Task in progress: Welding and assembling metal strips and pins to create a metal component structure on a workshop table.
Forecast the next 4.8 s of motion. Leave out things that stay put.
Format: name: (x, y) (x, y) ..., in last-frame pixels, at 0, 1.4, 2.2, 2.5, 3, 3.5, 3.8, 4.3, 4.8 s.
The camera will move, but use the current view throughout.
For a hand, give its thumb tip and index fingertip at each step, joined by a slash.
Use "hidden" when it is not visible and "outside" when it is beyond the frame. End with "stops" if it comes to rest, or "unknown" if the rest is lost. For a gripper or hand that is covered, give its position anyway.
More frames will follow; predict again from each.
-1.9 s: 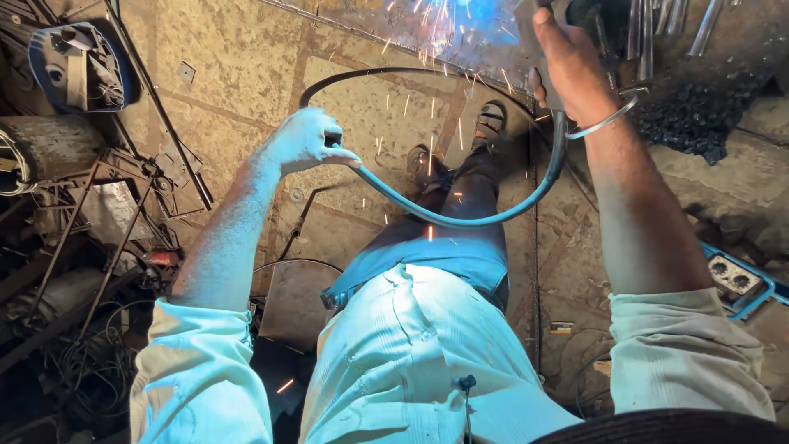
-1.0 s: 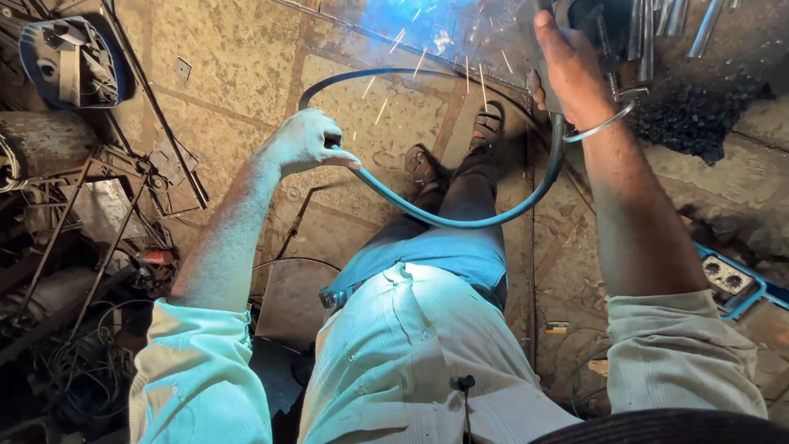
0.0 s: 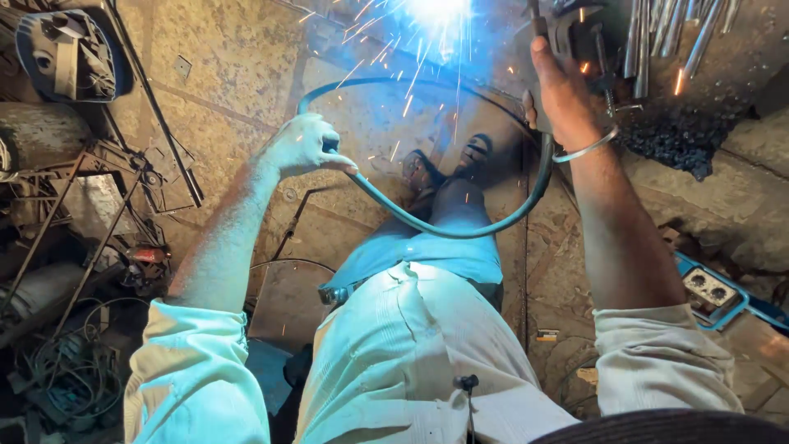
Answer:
black welding torch with cable: (541, 62) (437, 89) (399, 50) (400, 38) (398, 36) (397, 35) (397, 33) (402, 52) (404, 43)
left hand: (353, 175)/(321, 155) (369, 51)/(373, 42) (385, 29)/(394, 37) (382, 18)/(393, 32) (380, 18)/(392, 35) (380, 19)/(389, 35) (377, 15)/(391, 37) (387, 43)/(393, 35) (386, 33)/(392, 41)
right hand: (540, 44)/(535, 81) (432, 97)/(421, 104) (375, 68)/(393, 79) (380, 57)/(399, 69) (377, 51)/(395, 65) (375, 52)/(392, 63) (379, 52)/(395, 65) (379, 68)/(390, 75) (386, 60)/(397, 68)

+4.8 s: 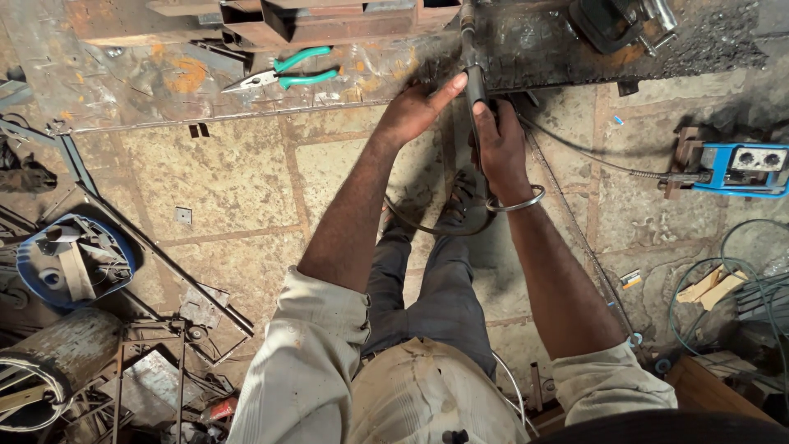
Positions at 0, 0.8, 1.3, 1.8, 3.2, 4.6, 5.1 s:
black welding torch with cable: (475, 84) (477, 87) (476, 87) (477, 87) (479, 88) (508, 90) (504, 91)
left hand: (463, 83)/(437, 90) (463, 85)/(428, 86) (462, 85)/(426, 85) (463, 87)/(428, 85) (463, 88)/(426, 88) (493, 99)/(438, 113) (490, 103)/(436, 103)
right hand: (479, 105)/(478, 108) (481, 105)/(477, 111) (480, 106)/(476, 115) (481, 107)/(478, 114) (481, 106)/(479, 110) (508, 103)/(500, 124) (503, 104)/(496, 126)

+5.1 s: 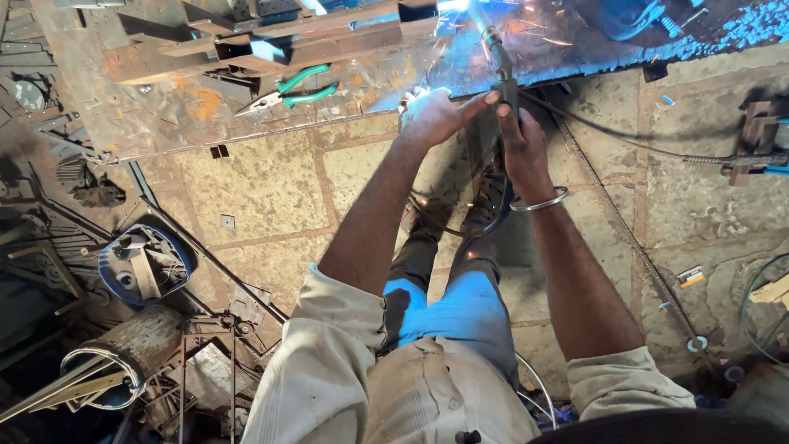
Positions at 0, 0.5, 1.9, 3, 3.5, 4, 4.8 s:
black welding torch with cable: (508, 90) (508, 90) (659, 60) outside outside outside outside
shiny steel pin: hidden hidden hidden outside (526, 166) (429, 320) (67, 71)
left hand: (494, 104)/(442, 107) (494, 101)/(444, 108) (558, 181)/(546, 159) outside outside outside (14, 83)/(48, 81)
right hand: (503, 105)/(501, 127) (502, 105)/(502, 128) (651, 66)/(597, 70) (633, 14)/(626, 6) (511, 204)/(504, 193) (408, 344)/(412, 329) (111, 138)/(113, 114)

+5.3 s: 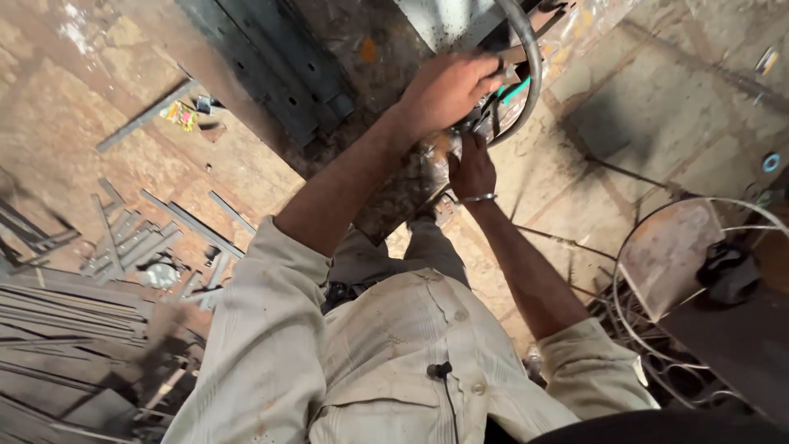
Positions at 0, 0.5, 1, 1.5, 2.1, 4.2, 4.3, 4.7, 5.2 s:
black welding torch with cable: outside outside outside outside outside (548, 262) (518, 243) (454, 207) (449, 160)
shiny steel pin: (475, 123) (479, 97) (484, 86) (485, 79) hidden hidden hidden hidden hidden
short flat metal piece: hidden hidden (519, 164) (531, 106) (518, 74) hidden hidden hidden hidden
left hand: (499, 81)/(488, 76) (486, 111)/(481, 83) (486, 100)/(475, 90) (489, 90)/(486, 70) (496, 89)/(490, 62) (491, 81)/(482, 46) (493, 80)/(494, 46) unknown
right hand: (449, 155)/(460, 135) (454, 141)/(451, 124) (531, 177)/(532, 147) (532, 123)/(544, 95) (546, 79)/(531, 59) (520, 249)/(527, 242) (502, 240)/(500, 233) (459, 210)/(438, 207) (464, 166)/(427, 160)

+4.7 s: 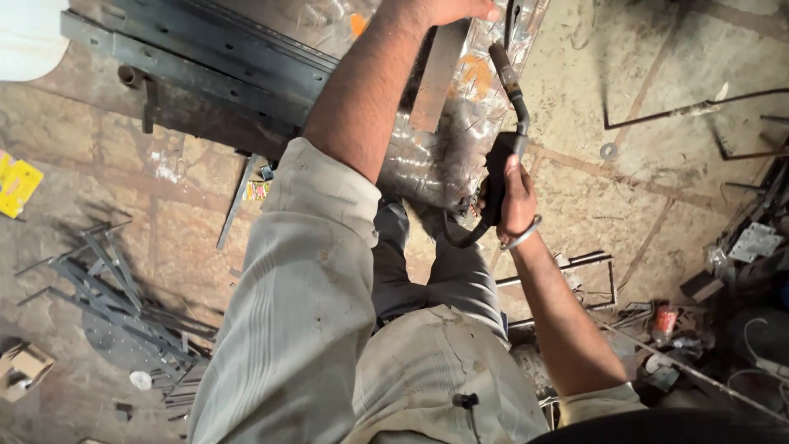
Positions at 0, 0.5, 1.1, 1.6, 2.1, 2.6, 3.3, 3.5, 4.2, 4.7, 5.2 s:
black welding torch with cable: (505, 157) (477, 116) (464, 112) (463, 111) (463, 111) (543, 177) (595, 198) (595, 197) (396, 85) (398, 67) (400, 59)
right hand: (515, 155)/(493, 164) (496, 110)/(458, 125) (480, 106)/(449, 125) (477, 106)/(452, 129) (473, 107)/(452, 131) (559, 182)/(518, 170) (598, 223)/(561, 180) (589, 232)/(573, 173) (390, 112)/(410, 105) (377, 74)/(412, 73) (379, 69)/(411, 68)

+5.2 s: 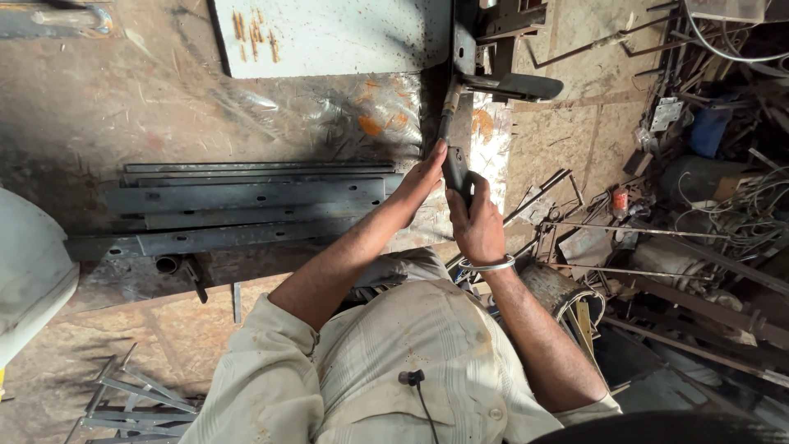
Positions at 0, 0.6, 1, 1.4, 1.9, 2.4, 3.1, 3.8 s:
left hand: (440, 147)/(448, 160) (442, 145)/(449, 169) (443, 143)/(444, 171) (443, 151)/(453, 161) (447, 163)/(441, 192) (448, 154)/(444, 184) (460, 153)/(454, 176) (479, 156)/(469, 174)
right hand: (452, 192)/(472, 175) (451, 192)/(470, 176) (451, 192)/(470, 175) (449, 197)/(472, 174) (445, 214)/(463, 182) (444, 208)/(461, 183) (455, 204)/(463, 182) (478, 204)/(478, 181)

